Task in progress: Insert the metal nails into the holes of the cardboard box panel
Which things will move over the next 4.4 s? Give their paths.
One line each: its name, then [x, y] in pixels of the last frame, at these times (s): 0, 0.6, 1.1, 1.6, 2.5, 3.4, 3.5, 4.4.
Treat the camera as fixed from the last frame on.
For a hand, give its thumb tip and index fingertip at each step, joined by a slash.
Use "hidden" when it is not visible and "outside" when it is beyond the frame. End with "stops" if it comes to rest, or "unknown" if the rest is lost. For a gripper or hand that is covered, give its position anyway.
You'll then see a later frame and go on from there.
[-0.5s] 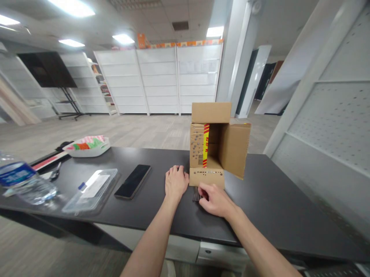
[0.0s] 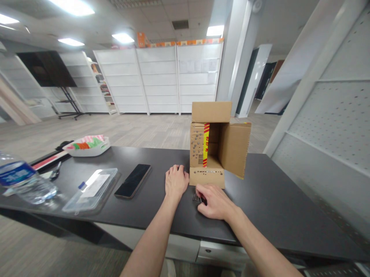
metal nail: [199, 195] [199, 196] [207, 178] [207, 175] stops
right hand: [204, 205]/[201, 200] [204, 203]/[200, 199] [208, 181]/[204, 180] [209, 180]/[206, 173] [209, 179]/[207, 173] [209, 173]/[206, 171] stops

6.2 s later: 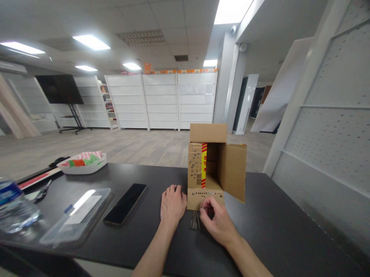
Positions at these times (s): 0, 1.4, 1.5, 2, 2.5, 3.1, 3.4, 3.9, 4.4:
metal nail: [200, 208] [203, 222] [203, 222] [201, 224] [201, 224] [200, 223] stops
right hand: [203, 210]/[203, 211] [211, 230]/[210, 231] [211, 232]/[210, 233] [207, 233]/[205, 231] [211, 234]/[204, 228] [208, 231]/[201, 228] [209, 231]/[201, 229] [206, 230]/[199, 230] [205, 232]/[198, 232]

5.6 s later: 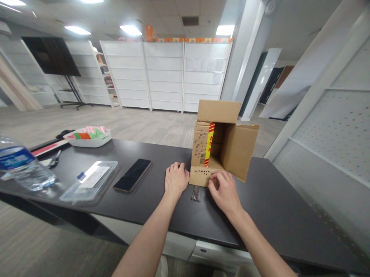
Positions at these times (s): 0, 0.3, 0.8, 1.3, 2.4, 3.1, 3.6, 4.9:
metal nail: [209, 178] [207, 171] [209, 172] [209, 170] [210, 170] [209, 171] [210, 171] [201, 197]
right hand: [212, 181]/[211, 181] [210, 174]/[208, 172] [210, 174]/[209, 172] [211, 172]/[209, 172] [212, 172]/[210, 171] [212, 174]/[208, 172] [213, 174]/[210, 171] [205, 203]/[202, 205]

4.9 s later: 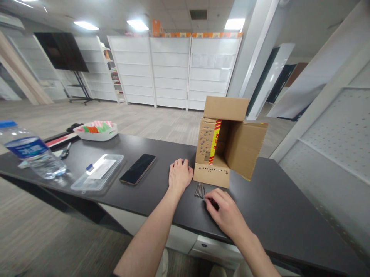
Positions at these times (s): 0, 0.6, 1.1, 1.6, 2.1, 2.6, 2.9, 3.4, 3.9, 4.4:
metal nail: [204, 194] [205, 194] [205, 192] [204, 192] [204, 192] [204, 192] [203, 192] [211, 178] [215, 170] [216, 172]
right hand: [208, 199]/[204, 201] [208, 200]/[205, 202] [207, 199]/[206, 198] [207, 198]/[205, 197] [204, 197]/[205, 196] [204, 197]/[205, 196] [204, 196]/[205, 196] [214, 180]/[213, 177] [215, 172]/[216, 168] [214, 173]/[216, 170]

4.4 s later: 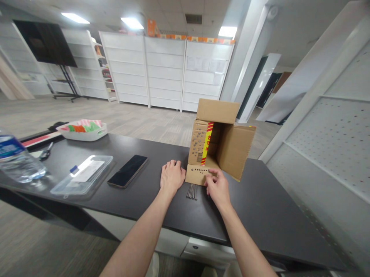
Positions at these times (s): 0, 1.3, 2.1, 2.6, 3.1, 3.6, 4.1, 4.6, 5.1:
metal nail: [208, 173] [207, 173] [206, 172] [207, 171] [206, 171] [206, 171] [205, 170] [210, 172] [202, 193]
right hand: [206, 175]/[208, 171] [210, 173]/[210, 171] [212, 171]/[210, 170] [214, 174]/[212, 170] [211, 172]/[209, 170] [212, 172]/[211, 171] [210, 171]/[208, 168] [213, 172]/[213, 170] [203, 200]/[202, 202]

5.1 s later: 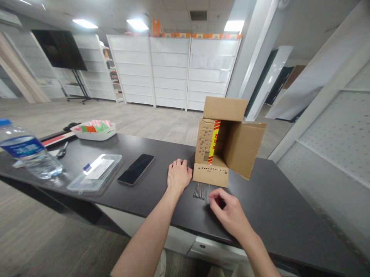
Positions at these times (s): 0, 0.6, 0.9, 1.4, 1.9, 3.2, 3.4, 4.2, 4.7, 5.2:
metal nail: [209, 192] [204, 195] [204, 195] [204, 194] [204, 193] [215, 175] [218, 171] [216, 169] stops
right hand: [210, 199]/[209, 201] [208, 202]/[206, 205] [207, 202]/[205, 203] [207, 200]/[205, 201] [207, 198]/[205, 200] [216, 177]/[216, 175] [218, 173]/[218, 169] [216, 172]/[218, 169] [216, 171]/[217, 171] [217, 167]/[221, 169]

